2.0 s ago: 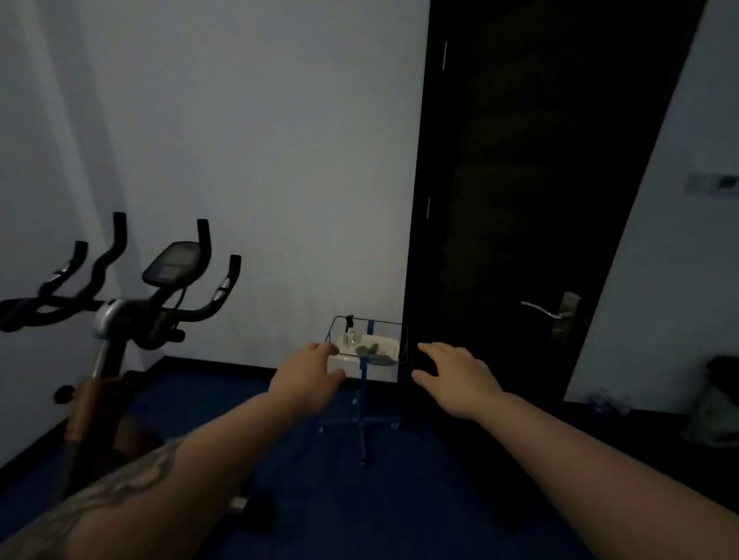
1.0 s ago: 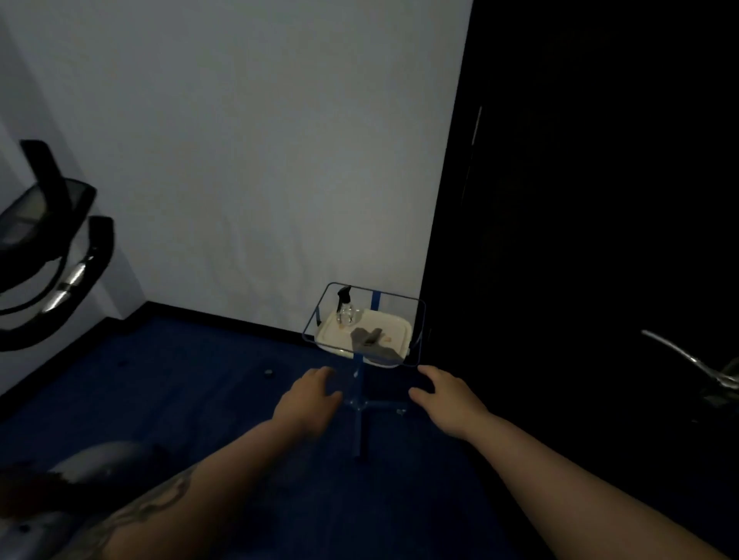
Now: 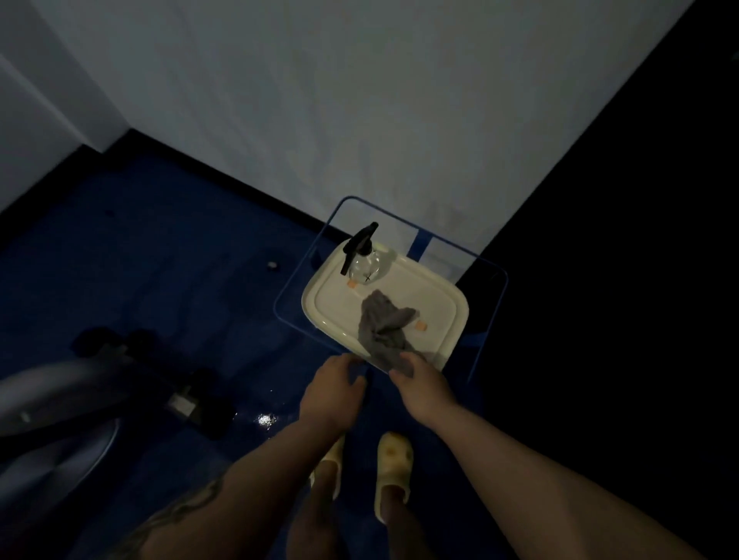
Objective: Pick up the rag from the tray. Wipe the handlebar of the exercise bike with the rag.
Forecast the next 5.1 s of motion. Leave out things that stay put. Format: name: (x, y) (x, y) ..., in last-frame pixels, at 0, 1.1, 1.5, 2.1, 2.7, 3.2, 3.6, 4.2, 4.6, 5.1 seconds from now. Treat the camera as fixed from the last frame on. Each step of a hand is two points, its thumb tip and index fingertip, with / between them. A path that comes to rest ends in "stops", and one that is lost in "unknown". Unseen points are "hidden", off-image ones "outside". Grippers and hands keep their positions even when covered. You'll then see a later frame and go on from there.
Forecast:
gray cloth rag: (385, 328) (364, 314) (208, 394) outside hidden hidden hidden hidden hidden hidden
left hand: (360, 375)/(364, 357) (317, 340)/(322, 323) (175, 466)/(169, 436) outside unknown
right hand: (392, 364)/(391, 355) (365, 323)/(371, 319) (224, 394)/(225, 394) outside unknown

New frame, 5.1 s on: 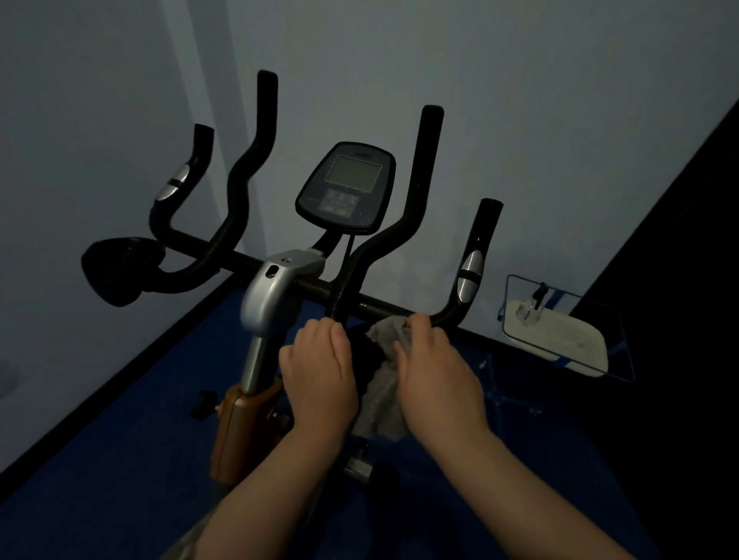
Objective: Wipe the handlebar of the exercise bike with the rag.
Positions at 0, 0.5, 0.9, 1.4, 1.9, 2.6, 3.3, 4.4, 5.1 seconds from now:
gray cloth rag: (385, 375) (376, 366) (382, 371) (382, 371) (368, 371) (393, 383) (406, 330) (436, 308) (454, 266)
left hand: (328, 329)/(342, 349) (327, 328)/(343, 349) (328, 329)/(343, 348) (326, 327)/(343, 349) (328, 349)/(347, 360) (323, 366)/(341, 355) (357, 316)/(356, 319) (412, 280)/(408, 276) (406, 284)/(409, 287)
right hand: (394, 338)/(404, 330) (387, 304)/(394, 323) (393, 313)/(402, 328) (384, 349)/(388, 326) (348, 322)/(351, 319) (391, 370)/(395, 362) (390, 323)/(393, 308) (443, 303)/(438, 307) (460, 245)/(458, 251)

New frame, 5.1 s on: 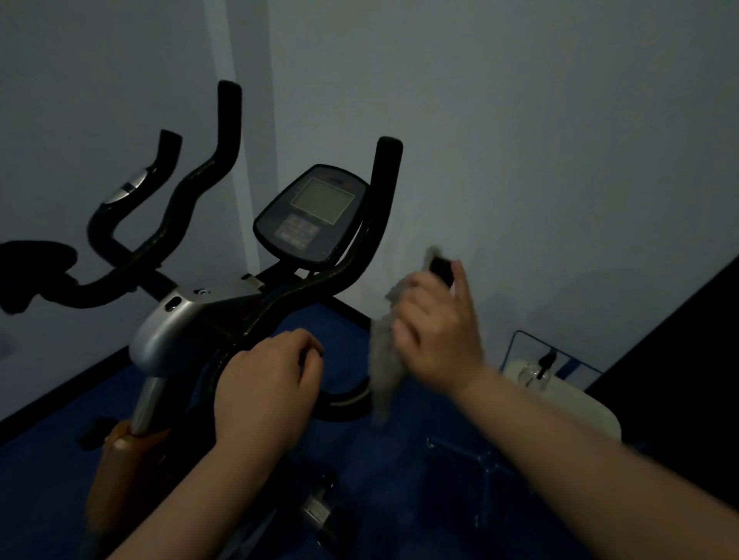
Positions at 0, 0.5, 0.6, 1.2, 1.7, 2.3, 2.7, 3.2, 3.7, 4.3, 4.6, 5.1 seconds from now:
gray cloth rag: (388, 335) (414, 314) (405, 296) (422, 270) (346, 386) (283, 377) (273, 372) (268, 367) (272, 375) (223, 361) (220, 377) (232, 357)
left hand: (310, 351)/(319, 354) (311, 353)/(319, 358) (311, 354)/(319, 360) (307, 352)/(313, 356) (254, 371)/(264, 359) (157, 403)/(195, 401) (159, 403)/(200, 402) (144, 411)/(189, 405) (157, 405)/(199, 396) (158, 406)/(186, 422) (159, 406)/(194, 412) (159, 406)/(196, 402)
right hand: (397, 311)/(400, 316) (404, 263)/(422, 271) (417, 249)/(423, 266) (466, 237)/(438, 250) (351, 396)/(348, 378) (280, 395)/(290, 373) (277, 393)/(270, 343) (268, 379)/(276, 359) (267, 376)/(277, 356) (217, 365)/(206, 356) (206, 382)/(206, 374) (218, 353)/(206, 338)

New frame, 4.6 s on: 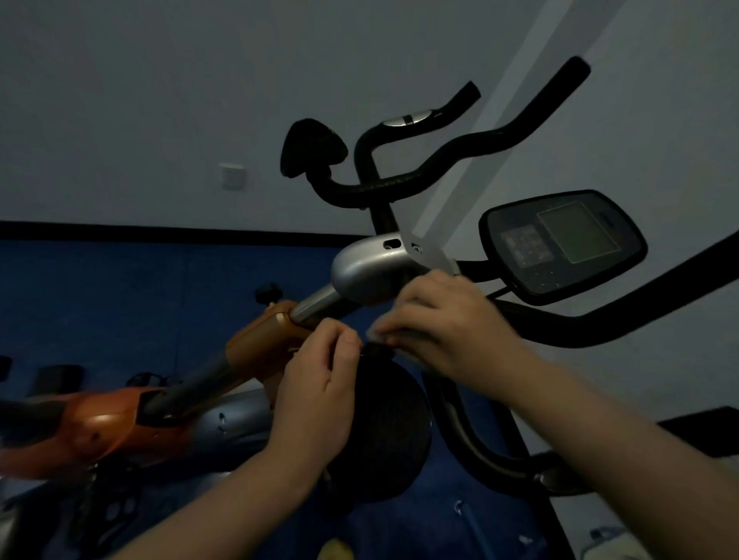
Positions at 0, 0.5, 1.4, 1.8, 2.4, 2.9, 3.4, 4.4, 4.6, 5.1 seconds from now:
gray cloth rag: (398, 339) (418, 329) (427, 313) (440, 299) (475, 301) (563, 321) (683, 295) (622, 317) (524, 309) (480, 304)
left hand: (350, 330)/(362, 353) (349, 331)/(369, 346) (351, 329)/(374, 342) (420, 298)/(433, 303) (429, 316)/(444, 304) (428, 317)/(449, 310) (508, 291)/(526, 283) (489, 295)/(516, 295) (457, 302)/(477, 297) (413, 296)/(440, 304)
right hand: (388, 336)/(388, 326) (412, 319)/(406, 295) (421, 313)/(418, 303) (425, 303)/(429, 291) (458, 315)/(458, 292) (547, 322)/(552, 298) (666, 294)/(666, 276) (634, 304)/(632, 286) (508, 309)/(509, 289) (473, 292)/(467, 274)

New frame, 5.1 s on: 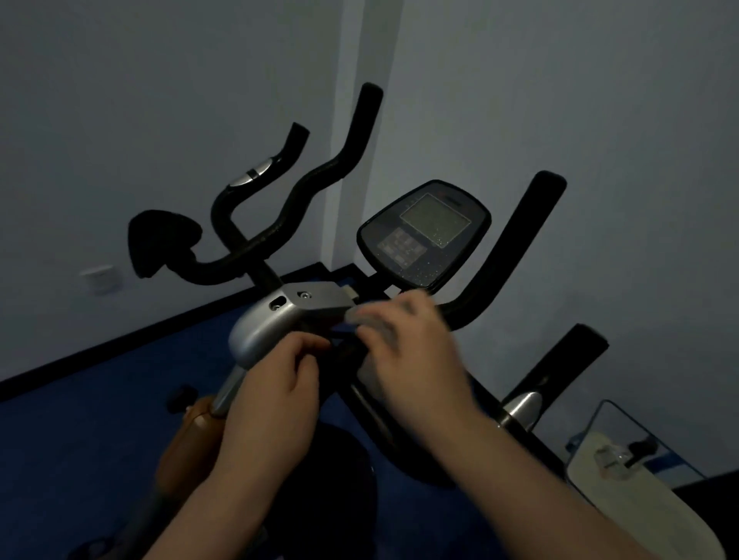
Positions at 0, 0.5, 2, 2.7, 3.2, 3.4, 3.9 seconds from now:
gray cloth rag: (372, 331) (351, 333) (511, 264) (548, 223) (508, 271) (496, 235) (472, 291)
left hand: (311, 350)/(338, 347) (303, 359)/(325, 352) (441, 289)/(438, 309) (440, 291)/(439, 319) (435, 292)/(434, 315) (427, 298)/(438, 303) (383, 333)/(393, 299)
right hand: (361, 324)/(350, 309) (350, 341)/(345, 311) (558, 226)/(559, 211) (574, 202)/(574, 173) (536, 263)/(550, 230) (490, 257)/(483, 239) (454, 312)/(449, 290)

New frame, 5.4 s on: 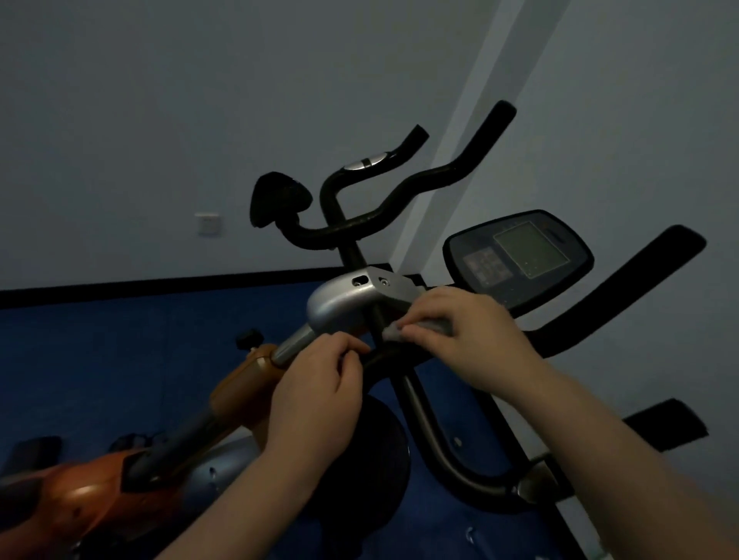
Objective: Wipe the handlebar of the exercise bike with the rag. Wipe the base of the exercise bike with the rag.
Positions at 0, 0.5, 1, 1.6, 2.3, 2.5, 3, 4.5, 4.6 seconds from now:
gray cloth rag: (416, 328) (390, 314) (387, 306) (389, 313) (411, 352) (426, 386) (484, 459) hidden hidden
left hand: (354, 352)/(374, 353) (355, 351)/(373, 353) (357, 351)/(372, 354) (356, 351)/(372, 353) (358, 362)/(378, 360) (367, 376)/(385, 374) (461, 435)/(480, 425) unknown
right hand: (400, 330)/(397, 328) (373, 326)/(378, 318) (369, 315)/(382, 306) (375, 317)/(391, 308) (394, 371)/(400, 348) (404, 392)/(411, 376) (509, 481)/(493, 468) unknown

